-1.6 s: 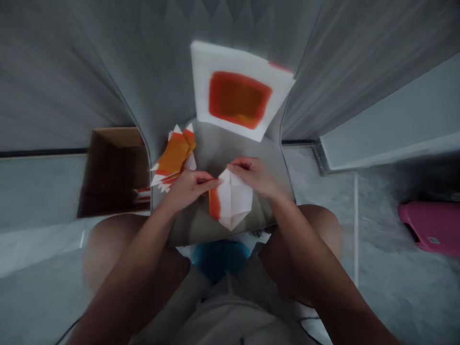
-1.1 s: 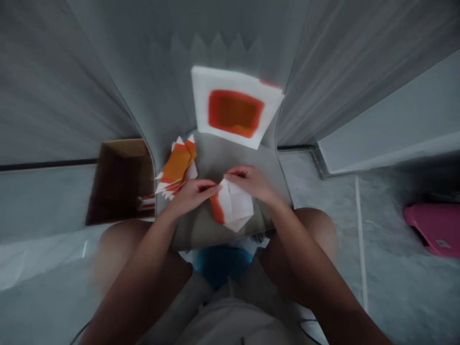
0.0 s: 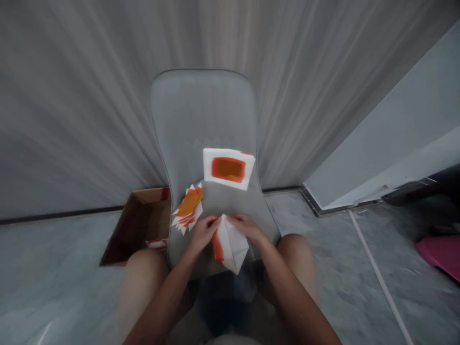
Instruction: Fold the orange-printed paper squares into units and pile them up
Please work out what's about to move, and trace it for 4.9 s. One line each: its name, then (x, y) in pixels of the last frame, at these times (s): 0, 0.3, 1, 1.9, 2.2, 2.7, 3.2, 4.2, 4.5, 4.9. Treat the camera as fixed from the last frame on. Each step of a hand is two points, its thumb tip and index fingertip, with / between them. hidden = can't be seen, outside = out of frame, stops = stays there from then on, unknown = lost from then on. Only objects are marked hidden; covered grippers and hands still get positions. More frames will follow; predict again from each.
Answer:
orange-printed folded paper unit: (230, 243) (228, 241) (225, 244) (222, 232) (220, 235) (217, 242) (218, 242) (222, 254) (223, 251) (222, 244)
left hand: (221, 219)/(221, 224) (216, 221)/(214, 230) (215, 222)/(219, 226) (206, 219)/(207, 223) (201, 225)/(201, 228) (199, 242)/(196, 235) (201, 248)/(206, 238) (204, 272)/(210, 262) (204, 265)/(209, 260) (205, 255)/(208, 251)
right hand: (226, 217)/(229, 225) (231, 227)/(231, 233) (222, 225)/(225, 227) (243, 241)/(243, 229) (237, 245)/(233, 235) (237, 247)/(231, 240) (235, 250)/(230, 242) (242, 267)/(234, 263) (242, 258)/(235, 250) (240, 249)/(235, 244)

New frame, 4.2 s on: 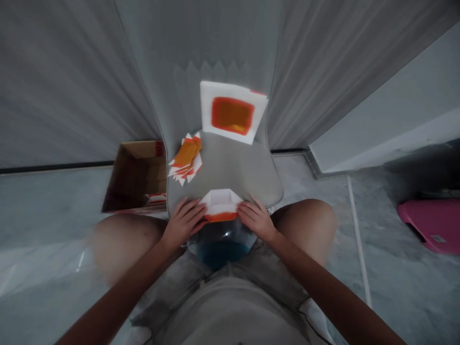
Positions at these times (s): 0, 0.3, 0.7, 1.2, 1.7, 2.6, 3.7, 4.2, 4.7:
orange-printed folded paper unit: (221, 205) (222, 202) (221, 196) (221, 196) (221, 191) (219, 193) (231, 215) (227, 218) (222, 214)
left hand: (203, 219)/(209, 211) (202, 214)/(207, 209) (203, 205)/(206, 202) (201, 206)/(207, 202) (204, 194)/(203, 190) (212, 210)/(218, 196) (222, 215)/(224, 219) (229, 212)/(230, 219) (224, 210)/(224, 217)
right hand: (240, 216)/(233, 213) (241, 209)/(234, 202) (240, 201)/(235, 196) (241, 202)/(234, 199) (237, 189)/(232, 184) (230, 201)/(224, 190) (238, 199)/(237, 198) (237, 191)/(232, 187) (230, 198)/(228, 205)

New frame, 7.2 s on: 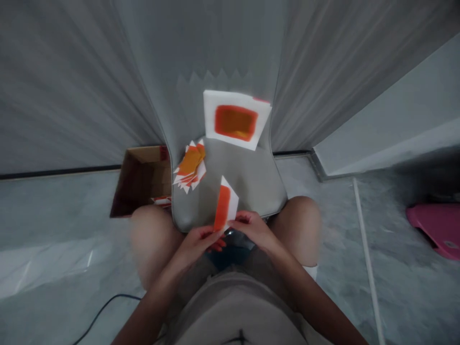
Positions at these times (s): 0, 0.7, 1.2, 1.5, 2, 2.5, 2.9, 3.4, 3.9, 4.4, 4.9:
orange-printed folded paper unit: (225, 205) (233, 202) (231, 205) (231, 210) (227, 210) (225, 212) (225, 213) (227, 210) (226, 215) (227, 217) (227, 226)
left hand: (225, 230)/(226, 236) (220, 222)/(222, 222) (223, 220)/(226, 224) (219, 218)/(221, 224) (222, 218)/(224, 221) (217, 216)/(219, 219) (216, 215)/(217, 218) (209, 208)/(212, 209) (200, 208)/(203, 209) (203, 213)/(208, 216) (213, 230)/(216, 236)
right hand: (229, 222)/(228, 222) (229, 217)/(231, 218) (228, 219)/(231, 221) (234, 212)/(232, 215) (236, 211)/(234, 215) (237, 210)/(235, 217) (243, 206)/(239, 213) (248, 204)/(239, 209) (246, 206)/(242, 212) (247, 210)/(245, 216) (241, 231)/(240, 230)

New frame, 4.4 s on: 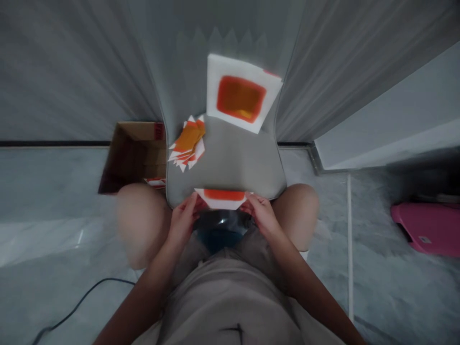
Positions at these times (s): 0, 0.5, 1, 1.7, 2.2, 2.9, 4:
orange-printed folded paper unit: (223, 197) (223, 205) (228, 209) (240, 188) (240, 186) (235, 190) (238, 215)
left hand: (197, 192)/(202, 196) (207, 209)/(209, 215) (217, 217)/(219, 218) (226, 195)/(226, 181) (234, 206)/(234, 183) (230, 209)/(226, 185) (213, 216)/(222, 214)
right hand: (245, 191)/(241, 198) (236, 211)/(235, 211) (242, 217)/(240, 217) (253, 182)/(249, 184) (229, 197)/(229, 178) (240, 196)/(245, 174) (244, 223)/(241, 222)

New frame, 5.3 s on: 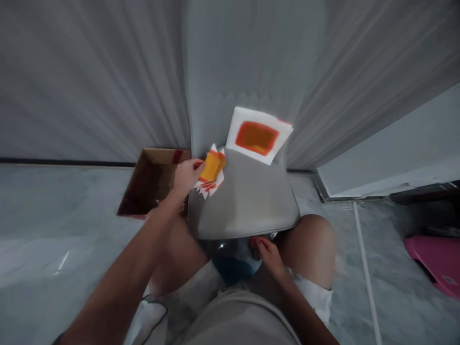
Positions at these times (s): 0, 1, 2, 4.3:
left hand: (206, 163)/(206, 165) (222, 181)/(220, 170) (217, 190)/(222, 178) (238, 211)/(235, 198)
right hand: (256, 236)/(251, 241) (242, 254)/(237, 257) (247, 255)/(239, 255) (271, 204)/(265, 199)

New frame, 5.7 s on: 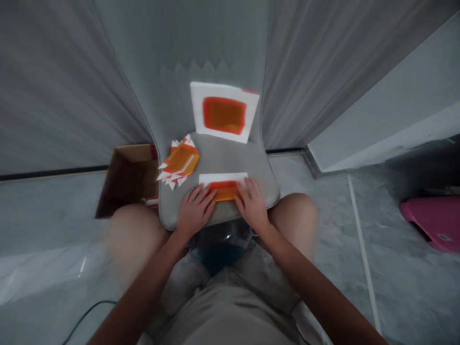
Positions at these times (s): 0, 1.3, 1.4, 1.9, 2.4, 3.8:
left hand: (213, 202)/(217, 190) (203, 196)/(201, 186) (201, 195)/(201, 188) (200, 200)/(207, 190) (218, 194)/(220, 182) (216, 193)/(218, 179)

